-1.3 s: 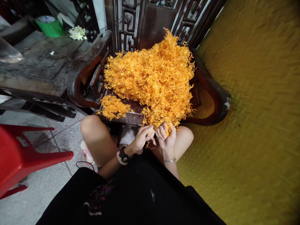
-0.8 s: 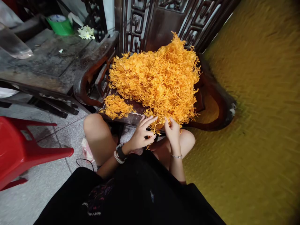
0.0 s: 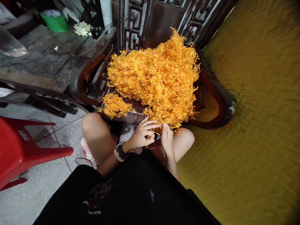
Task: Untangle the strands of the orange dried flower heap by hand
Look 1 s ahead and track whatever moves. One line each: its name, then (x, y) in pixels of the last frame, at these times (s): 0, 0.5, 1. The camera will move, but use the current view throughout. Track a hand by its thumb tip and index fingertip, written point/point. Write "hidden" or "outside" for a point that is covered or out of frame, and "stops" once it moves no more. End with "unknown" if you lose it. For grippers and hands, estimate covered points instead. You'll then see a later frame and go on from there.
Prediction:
left hand: (153, 135)/(150, 141) (152, 124)/(150, 132) (155, 129)/(159, 125)

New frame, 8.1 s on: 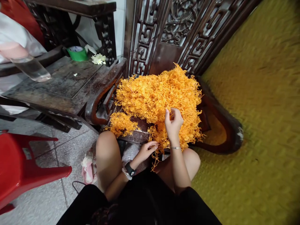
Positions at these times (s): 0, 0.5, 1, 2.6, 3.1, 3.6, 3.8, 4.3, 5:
branching orange dried flower sprig: hidden hidden hidden hidden (172, 160) (165, 162) (160, 162) (159, 179) (167, 155)
left hand: (158, 147)/(160, 142) (146, 137)/(146, 134) (159, 159)/(160, 149) (172, 110)/(169, 109) (169, 151)/(168, 150) (159, 150)/(156, 152) (155, 149)/(152, 151) (153, 162)/(144, 162) (145, 141)/(141, 144)
right hand: (167, 111)/(167, 111) (172, 131)/(169, 133) (168, 129)/(158, 129) unknown

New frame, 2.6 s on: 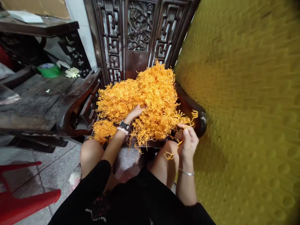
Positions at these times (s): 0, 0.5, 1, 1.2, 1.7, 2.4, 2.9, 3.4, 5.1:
branching orange dried flower sprig: hidden (146, 152) (140, 155) (136, 156) (133, 172) (140, 148) (139, 142) (138, 149) (131, 154)
left hand: (147, 107)/(145, 107) (141, 144)/(142, 143) (133, 145)/(132, 148) (130, 145)/(129, 148) (125, 157)/(121, 160) (119, 139)/(117, 144) (125, 132)/(127, 130) (140, 146)/(138, 147) (127, 139)/(129, 139)

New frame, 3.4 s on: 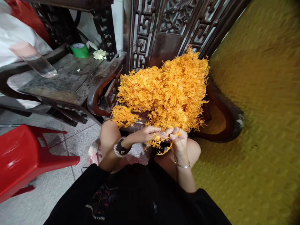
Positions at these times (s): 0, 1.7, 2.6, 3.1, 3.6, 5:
branching orange dried flower sprig: (160, 139) (153, 143) (156, 143) (158, 142) (168, 140) (156, 145)
left hand: (163, 137)/(160, 137) (152, 127)/(153, 128) (149, 125)/(147, 131) (151, 126)/(149, 128) (159, 138)/(155, 140) (148, 135)/(143, 141)
right hand: (170, 133)/(173, 139) (160, 133)/(162, 141) (158, 134)/(160, 144) (159, 130)/(158, 137) (154, 133)/(156, 141) (152, 150)/(156, 154)

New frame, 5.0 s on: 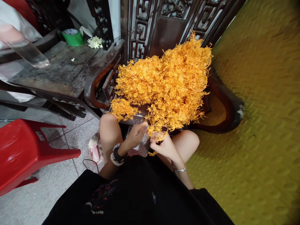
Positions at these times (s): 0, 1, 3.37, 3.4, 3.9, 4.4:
branching orange dried flower sprig: (157, 136) (151, 136) (150, 141) (150, 141) (155, 141) (159, 137)
left hand: (149, 126)/(144, 133) (145, 119)/(140, 129) unknown
right hand: (152, 142)/(157, 145) (151, 139)/(153, 148) (147, 143)/(154, 150) (148, 144)/(155, 150) (148, 152)/(158, 152) (144, 154)/(153, 153)

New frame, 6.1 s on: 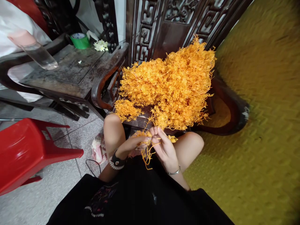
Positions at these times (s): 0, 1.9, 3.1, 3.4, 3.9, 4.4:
branching orange dried flower sprig: (153, 144) (162, 141) (165, 142) (164, 142) (162, 146) (163, 146)
right hand: (158, 126)/(157, 133) (158, 138)/(166, 145) (168, 135)/(171, 147) (162, 134)/(165, 147) (165, 135)/(166, 149) (169, 136)/(169, 150)

